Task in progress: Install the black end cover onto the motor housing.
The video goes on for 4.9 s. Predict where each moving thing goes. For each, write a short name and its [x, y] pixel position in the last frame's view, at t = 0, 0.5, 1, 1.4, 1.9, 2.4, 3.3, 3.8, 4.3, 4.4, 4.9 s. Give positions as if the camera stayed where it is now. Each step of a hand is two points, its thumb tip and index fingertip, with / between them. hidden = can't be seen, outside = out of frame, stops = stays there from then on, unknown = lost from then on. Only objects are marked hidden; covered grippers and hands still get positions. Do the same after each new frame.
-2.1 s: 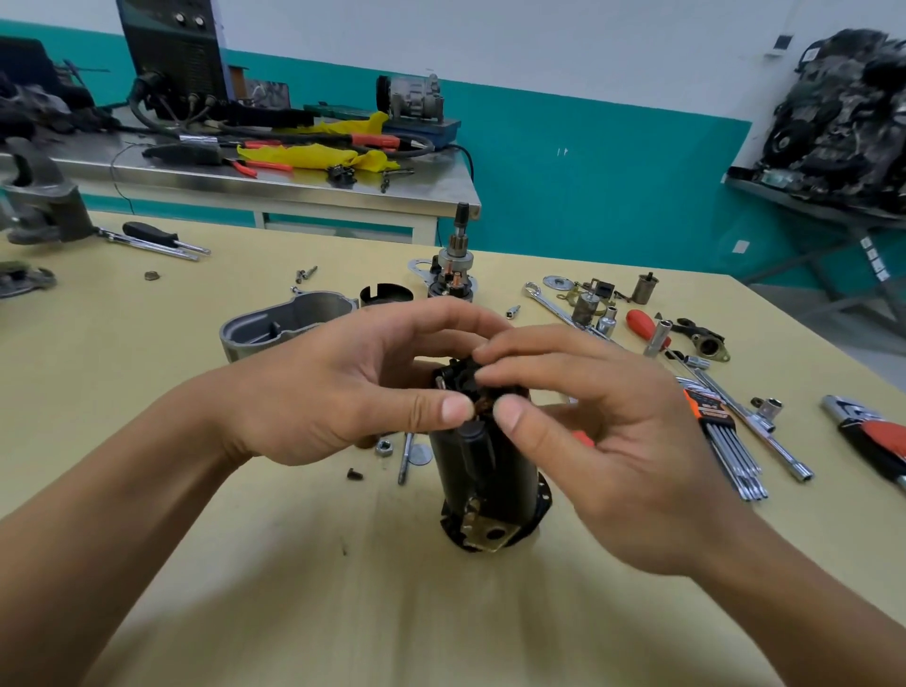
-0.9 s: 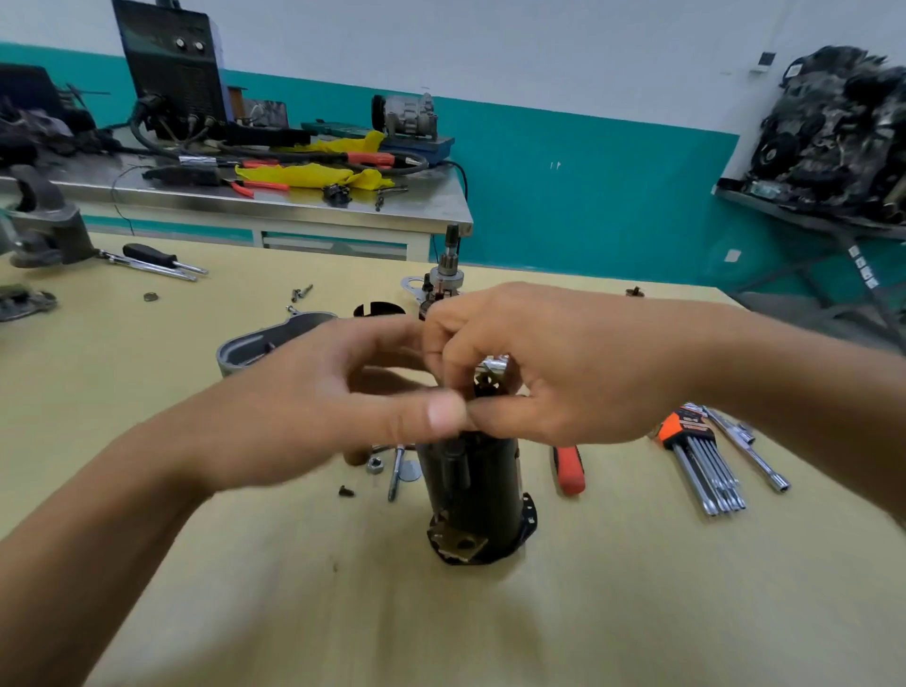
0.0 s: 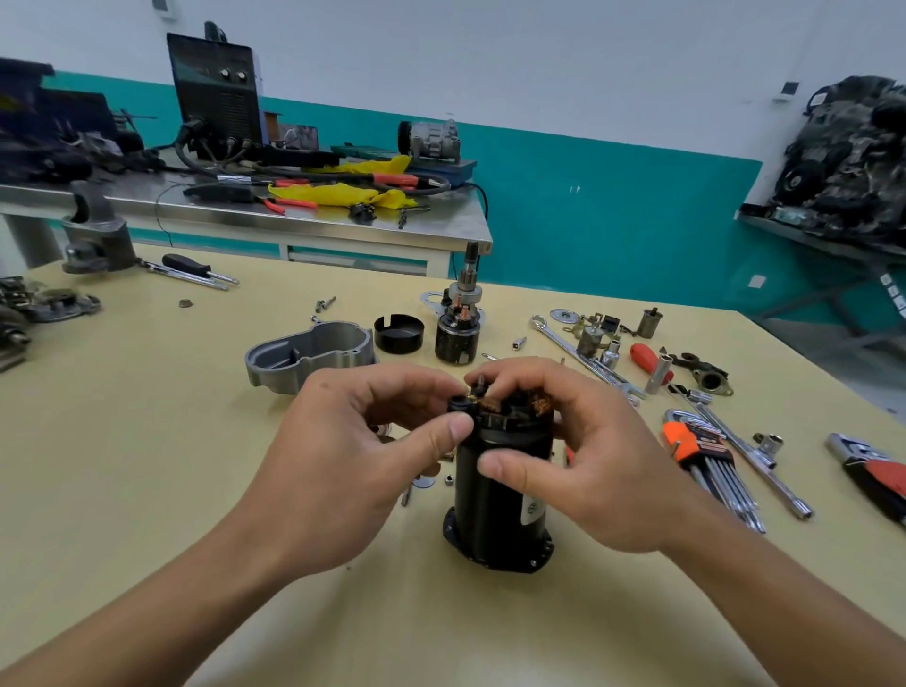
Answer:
black cylindrical motor housing: [501, 482] [496, 489] [496, 494] [496, 494] [493, 497] [498, 492] [564, 499] [558, 505] [550, 503] [545, 504] [531, 499]
left hand: [469, 427]/[475, 394] [464, 427]/[484, 392] [458, 431]/[475, 415] [460, 453]/[477, 436] [443, 434]/[479, 425] [466, 439]/[490, 425] [566, 481]/[555, 464] [562, 516]/[541, 489] [547, 466]/[551, 449] [548, 462]/[559, 450] [551, 451]/[548, 432]
right hand: [486, 458]/[484, 397] [467, 447]/[471, 415] [458, 453]/[471, 385] [470, 464]/[479, 367] [471, 441]/[497, 376] [481, 439]/[504, 375] [561, 440]/[521, 405] [546, 441]/[513, 410] [556, 433]/[498, 368] [555, 429]/[497, 367] [573, 441]/[559, 413]

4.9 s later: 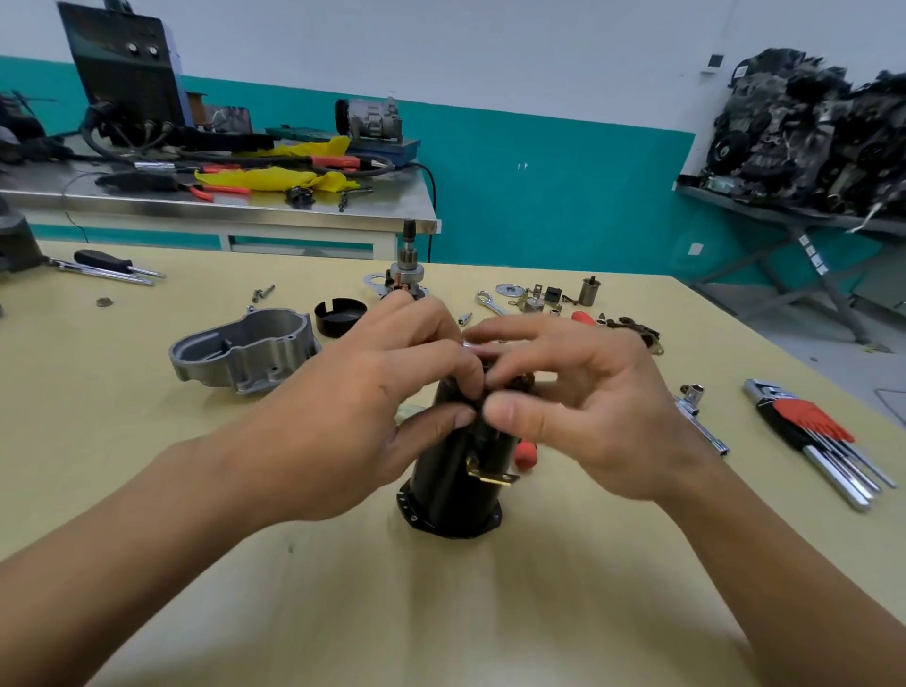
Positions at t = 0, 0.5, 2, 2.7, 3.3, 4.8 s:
black cylindrical motor housing: [457, 460] [458, 464] [454, 460] [454, 460] [451, 451] [431, 459]
left hand: [475, 413]/[474, 396] [468, 404]/[479, 402] [459, 414]/[457, 396] [458, 411]/[466, 379] [438, 409]/[456, 364] [461, 413]/[440, 326]
right hand: [491, 401]/[480, 376] [498, 410]/[474, 380] [485, 409]/[461, 390] [483, 411]/[475, 374] [465, 436]/[458, 369] [466, 402]/[453, 334]

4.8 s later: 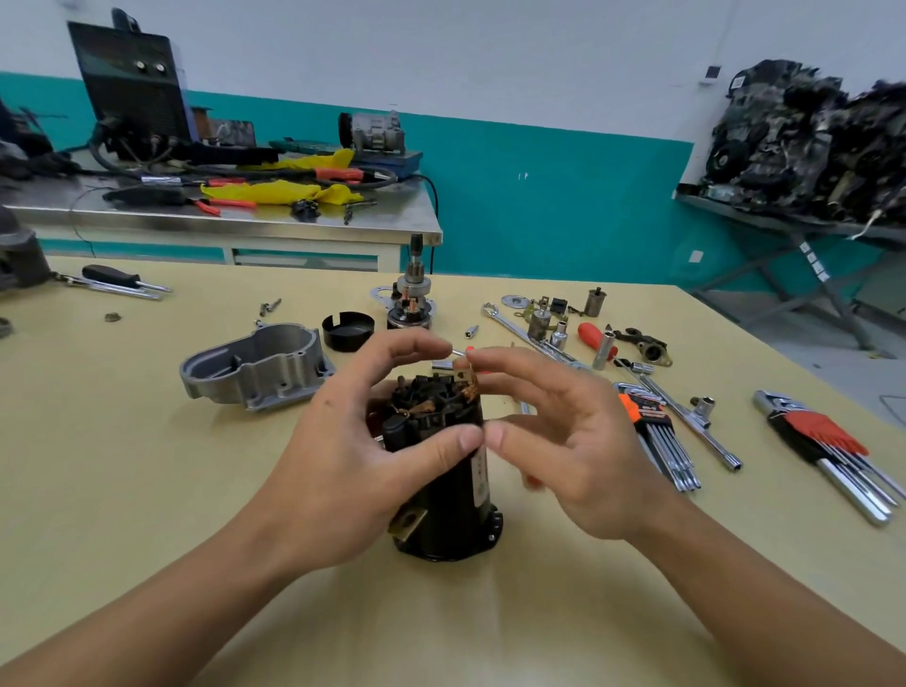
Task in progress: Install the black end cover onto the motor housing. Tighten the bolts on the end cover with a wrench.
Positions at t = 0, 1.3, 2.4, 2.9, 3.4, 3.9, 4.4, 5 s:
black round end cover: [348, 331] [348, 331] [362, 327] [373, 244] [411, 284] [444, 314] [439, 373] [456, 392]
left hand: [478, 434]/[454, 344] [461, 442]/[443, 329] [368, 337]/[367, 299] [385, 239]/[373, 197] [430, 212]/[455, 340] [395, 230]/[424, 262] [477, 473]/[453, 367] [472, 467]/[446, 381]
right hand: [480, 421]/[467, 351] [497, 386]/[479, 357] [517, 397]/[482, 338] [521, 360]/[523, 307] [447, 347]/[399, 238] [471, 324]/[461, 275] [441, 390]/[415, 324] [471, 390]/[428, 358]

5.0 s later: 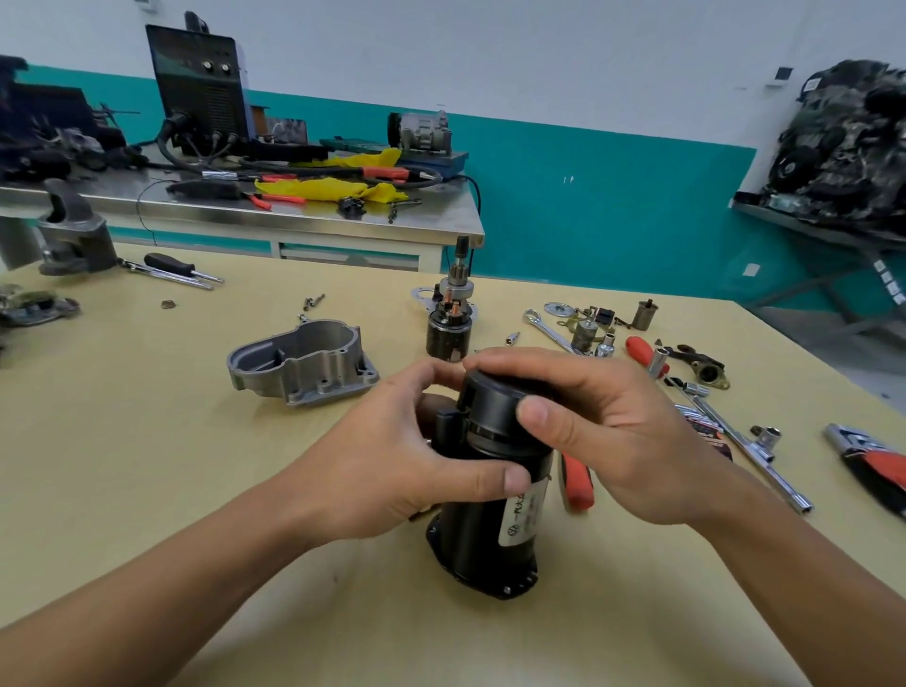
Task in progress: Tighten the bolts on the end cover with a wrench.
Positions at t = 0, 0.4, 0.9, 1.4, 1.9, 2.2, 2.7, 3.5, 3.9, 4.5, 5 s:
black cylindrical motor housing: [488, 510] [488, 515] [489, 516] [479, 496] [478, 492] [480, 484] [492, 466] [553, 442] [539, 456] [525, 467] [524, 465]
black round end cover: [505, 408] [502, 412] [506, 406] [505, 407] [499, 414] [503, 400] [514, 395] [563, 375] [544, 392] [528, 405] [522, 403]
left hand: [518, 489]/[490, 392] [519, 480]/[510, 437] [527, 497]/[494, 416] [517, 500]/[479, 364] [505, 487]/[481, 364] [506, 472]/[485, 345] [371, 313]/[375, 276] [462, 476]/[464, 449] [458, 473]/[449, 457] [443, 351]/[472, 357] [490, 351]/[517, 353]
right hand: [521, 407]/[474, 367] [504, 396]/[465, 366] [498, 410]/[470, 367] [480, 442]/[487, 343] [467, 443]/[478, 348] [467, 435]/[484, 343] [459, 466]/[517, 323] [522, 448]/[545, 304] [507, 470]/[522, 323] [492, 482]/[505, 336] [484, 467]/[503, 329]

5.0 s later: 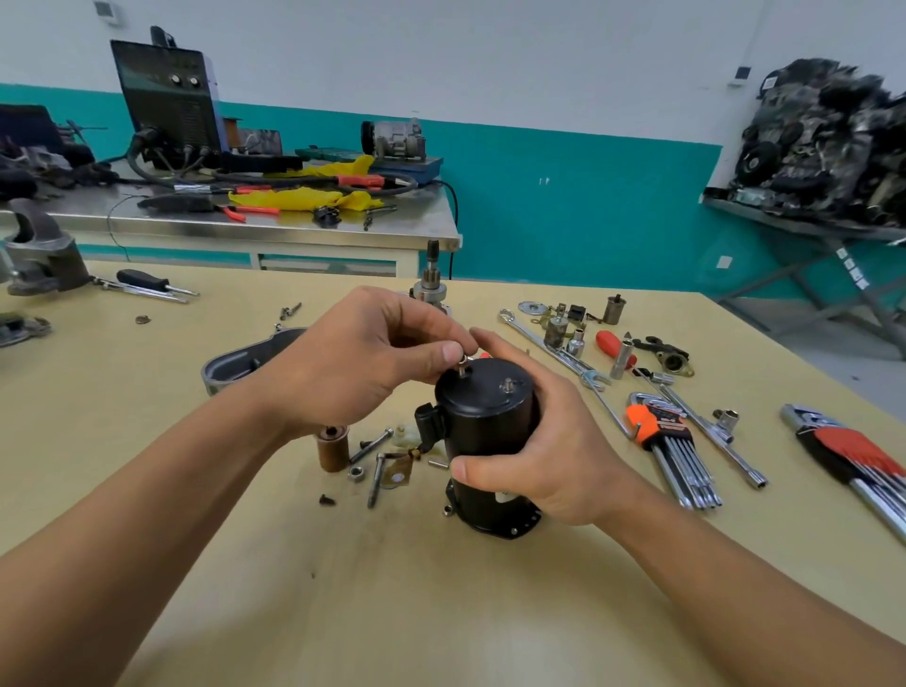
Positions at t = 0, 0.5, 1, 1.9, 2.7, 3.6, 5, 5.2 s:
black cylindrical motor housing: [491, 456] [491, 455] [489, 456] [491, 452] [497, 450] [518, 436] [473, 462] [473, 461]
black round end cover: [484, 397] [484, 394] [483, 394] [489, 391] [496, 388] [521, 375] [476, 401] [476, 399]
small metal nut: [464, 361] [467, 366] hidden hidden [476, 363] [498, 345] hidden hidden
left hand: [454, 350]/[479, 350] [463, 356]/[477, 361] [481, 352]/[464, 362] [486, 346]/[475, 358] [426, 351]/[462, 308] [420, 384]/[422, 384] [501, 376]/[528, 377] [500, 373]/[531, 363]
right hand: [453, 460]/[466, 327] [453, 464]/[469, 328] [449, 460]/[470, 328] [449, 459]/[474, 332] [462, 454]/[486, 325] [484, 441]/[506, 312] [434, 451]/[446, 352] [435, 451]/[447, 357]

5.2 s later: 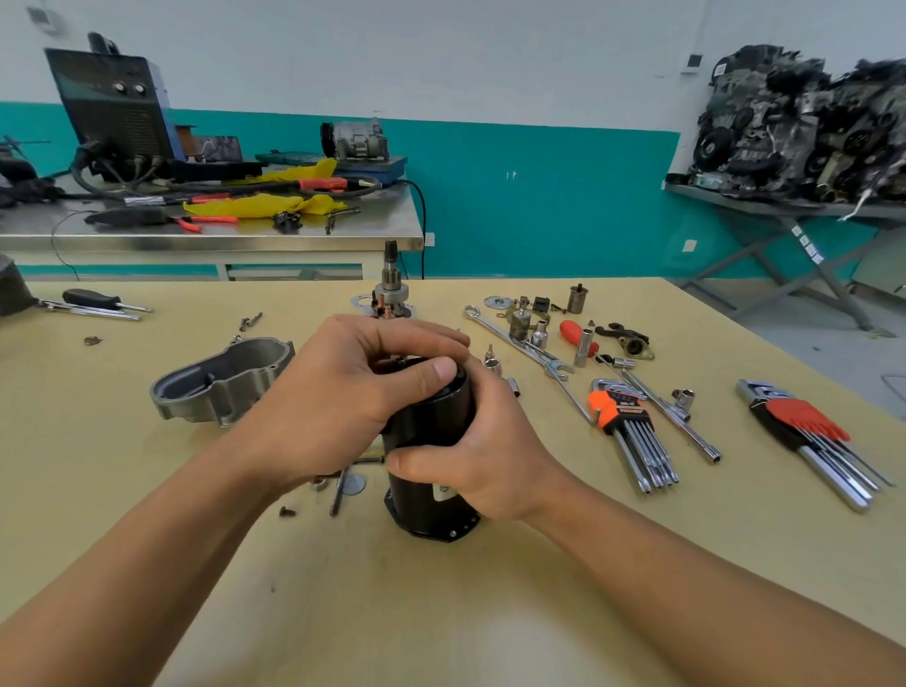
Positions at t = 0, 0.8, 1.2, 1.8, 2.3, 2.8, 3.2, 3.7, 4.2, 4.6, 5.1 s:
black cylindrical motor housing: [430, 460] [432, 459] [432, 463] [432, 462] [431, 466] [431, 465] [432, 465] [431, 467] [429, 468] [406, 465] [409, 468]
black round end cover: [430, 398] [433, 397] [439, 404] [437, 400] [443, 410] [439, 406] [441, 407] [438, 411] [412, 391] [407, 391] [419, 392]
small metal nut: hidden [451, 373] [452, 372] [454, 372] hidden hidden hidden hidden [430, 376] [432, 385] [446, 384]
red-handled ratchet wrench: hidden hidden hidden hidden hidden hidden hidden hidden [503, 434] [504, 437] [566, 388]
left hand: [448, 371]/[477, 358] [435, 369]/[468, 365] [463, 370]/[458, 364] [439, 365]/[465, 354] [463, 372]/[447, 377] [445, 380]/[476, 367] [453, 376]/[476, 374] [455, 380]/[466, 373] [479, 438]/[431, 355] [461, 441]/[424, 349] [469, 442]/[431, 346]
right hand: [391, 454]/[398, 359] [390, 447]/[400, 344] [388, 449]/[394, 340] [388, 439]/[403, 344] [385, 450]/[398, 338] [388, 446]/[401, 354] [388, 445]/[399, 341] [391, 448]/[398, 350] [433, 443]/[409, 350] [481, 398]/[513, 403] [537, 367]/[527, 365]

